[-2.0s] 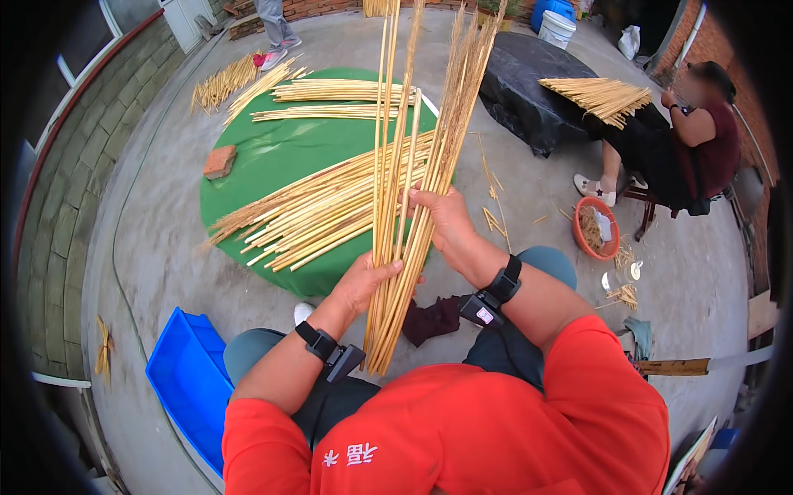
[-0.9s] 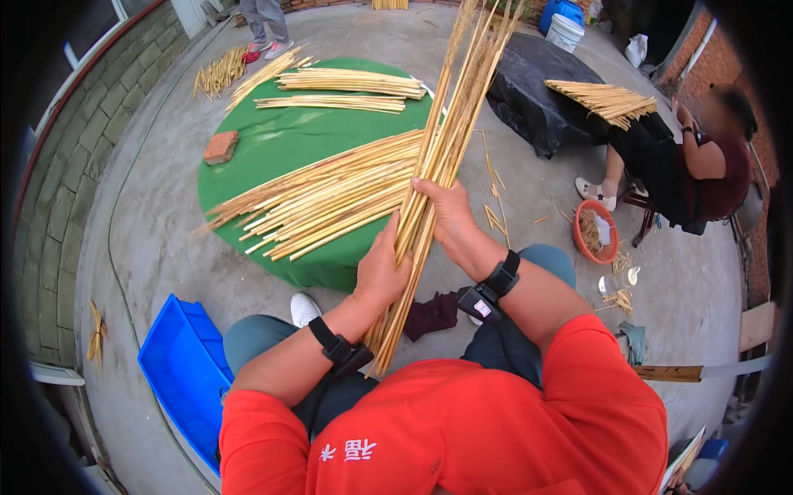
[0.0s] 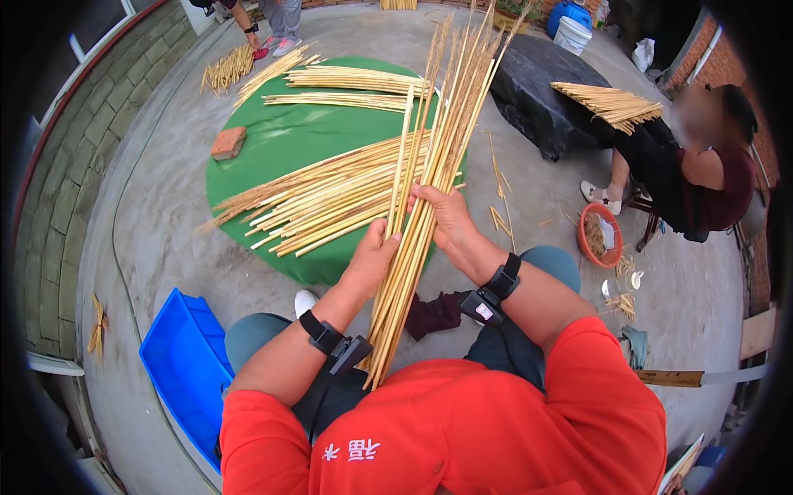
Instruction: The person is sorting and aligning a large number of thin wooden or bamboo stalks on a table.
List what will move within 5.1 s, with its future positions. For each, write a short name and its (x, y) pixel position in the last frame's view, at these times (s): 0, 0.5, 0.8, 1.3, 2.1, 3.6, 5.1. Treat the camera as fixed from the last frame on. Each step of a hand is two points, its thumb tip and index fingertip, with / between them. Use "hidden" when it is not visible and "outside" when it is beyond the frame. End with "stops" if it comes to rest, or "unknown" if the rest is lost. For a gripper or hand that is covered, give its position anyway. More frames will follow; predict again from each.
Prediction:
bundle of tasseled stalks: (434, 192) (432, 196) (427, 201) (424, 196) (531, 153) (538, 146) (295, 208)
pair of thin stalks: (394, 217) (394, 208) (399, 207) (381, 220) (263, 205) (317, 153) (317, 153)
left hand: (400, 231)/(401, 224) (397, 236)/(399, 220) (398, 238)/(405, 224) (389, 225)/(386, 211) (261, 180)/(260, 183) (337, 134)/(342, 143) (327, 226)/(309, 196)
right hand: (415, 185)/(417, 179) (414, 186)/(413, 179) (411, 186)/(411, 179) (404, 187)/(405, 184) (523, 129)/(523, 124) (517, 151)/(521, 151) (311, 266)/(311, 234)

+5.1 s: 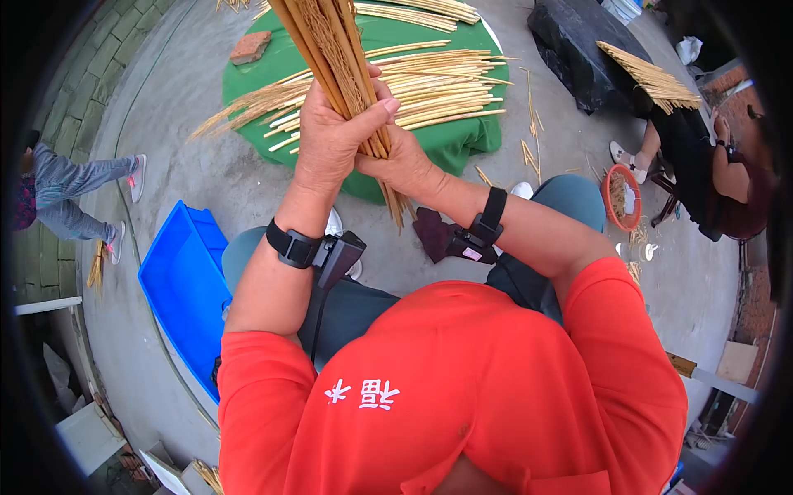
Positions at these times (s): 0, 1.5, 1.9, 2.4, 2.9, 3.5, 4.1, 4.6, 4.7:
bundle of tasseled stalks: (347, 87) (415, 127) (455, 102) (391, 111) (371, 78) (367, 61) (367, 56) (371, 52) (374, 51)
left hand: (393, 103)/(374, 70) (411, 164)/(380, 103) (443, 197)/(448, 177) (415, 106)/(412, 106) (397, 73)/(393, 77) (403, 86)/(400, 80) (407, 96)/(404, 86) (417, 96)/(408, 85) (421, 94)/(411, 85)
right hand: (353, 157)/(355, 123) (386, 162)/(388, 155) (436, 82)/(435, 81) (458, 74)/(439, 78) (393, 173)/(405, 155) (399, 162)/(395, 162) (417, 145)/(402, 147) (411, 153)/(400, 158) (404, 174)/(406, 153)

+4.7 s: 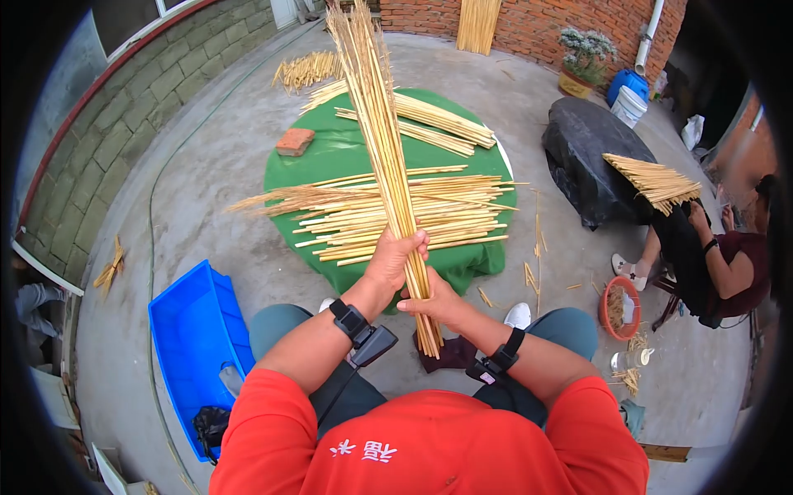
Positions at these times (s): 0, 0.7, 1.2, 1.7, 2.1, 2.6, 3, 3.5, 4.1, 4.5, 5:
bundle of tasseled stalks: (392, 186) (398, 185) (425, 204) (432, 202) (422, 201) (413, 202) (415, 204) (418, 201) (415, 208) (415, 204) (420, 201)
left hand: (424, 230)/(418, 220) (420, 217)/(422, 217) (440, 244)/(445, 241) (445, 248)/(450, 244) (437, 245)/(440, 239) (430, 247)/(434, 239) (429, 247)/(434, 237) (429, 251)/(436, 240) (426, 249)/(433, 242) (429, 246)/(431, 241) (428, 239)/(431, 242)
right hand: (402, 295)/(408, 276) (406, 283)/(406, 267) (437, 213)/(440, 216) (444, 216)/(446, 219) (432, 208)/(434, 214) (422, 210)/(427, 217) (420, 206)/(426, 211) (424, 205)/(427, 210) (429, 207)/(434, 212) (424, 205)/(431, 204) (431, 202)/(434, 204)

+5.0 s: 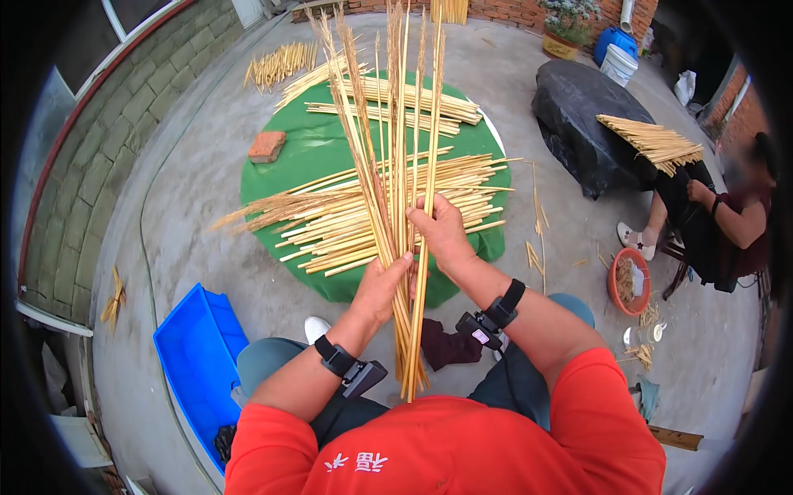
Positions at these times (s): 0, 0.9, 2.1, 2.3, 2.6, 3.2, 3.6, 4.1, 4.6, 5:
bundle of tasseled stalks: (396, 208) (412, 206) (404, 215) (408, 214) (407, 215) (405, 216) (409, 215) (416, 219) (421, 218) (441, 243)
left hand: (409, 251)/(415, 253) (421, 263)/(420, 265) (414, 259)/(415, 264) (419, 261)/(422, 259) (418, 262)/(422, 257) (416, 258)/(421, 255) (422, 262)/(422, 262) (423, 261)/(428, 259) (445, 264)/(436, 247) (451, 302)/(445, 284)
right hand: (409, 208)/(413, 208) (418, 199)/(422, 202) (425, 193)/(431, 197) (423, 196)/(429, 199) (428, 193)/(432, 196) (418, 201)/(428, 203) (414, 202)/(425, 201) (420, 199)/(428, 202) (415, 210)/(412, 210) (439, 206)/(420, 190)

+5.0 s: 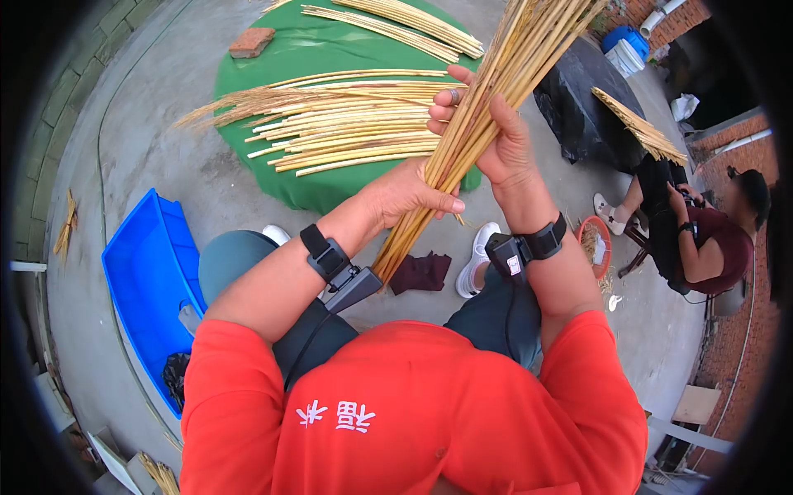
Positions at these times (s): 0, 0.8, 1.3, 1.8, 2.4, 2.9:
bundle of tasseled stalks: (468, 134) (351, 154) (365, 163) (388, 140) (279, 83) (286, 100)
left hand: (464, 201)/(455, 184) (368, 184)/(336, 116) (370, 194)/(351, 148) (395, 218)/(378, 173) (335, 134)/(325, 127) (335, 113)/(338, 118)
right hand: (483, 90)/(457, 75) (318, 195)/(323, 171) (330, 203)/(335, 185) (355, 141)/(361, 132) (341, 239)/(345, 214) (351, 246)/(352, 235)

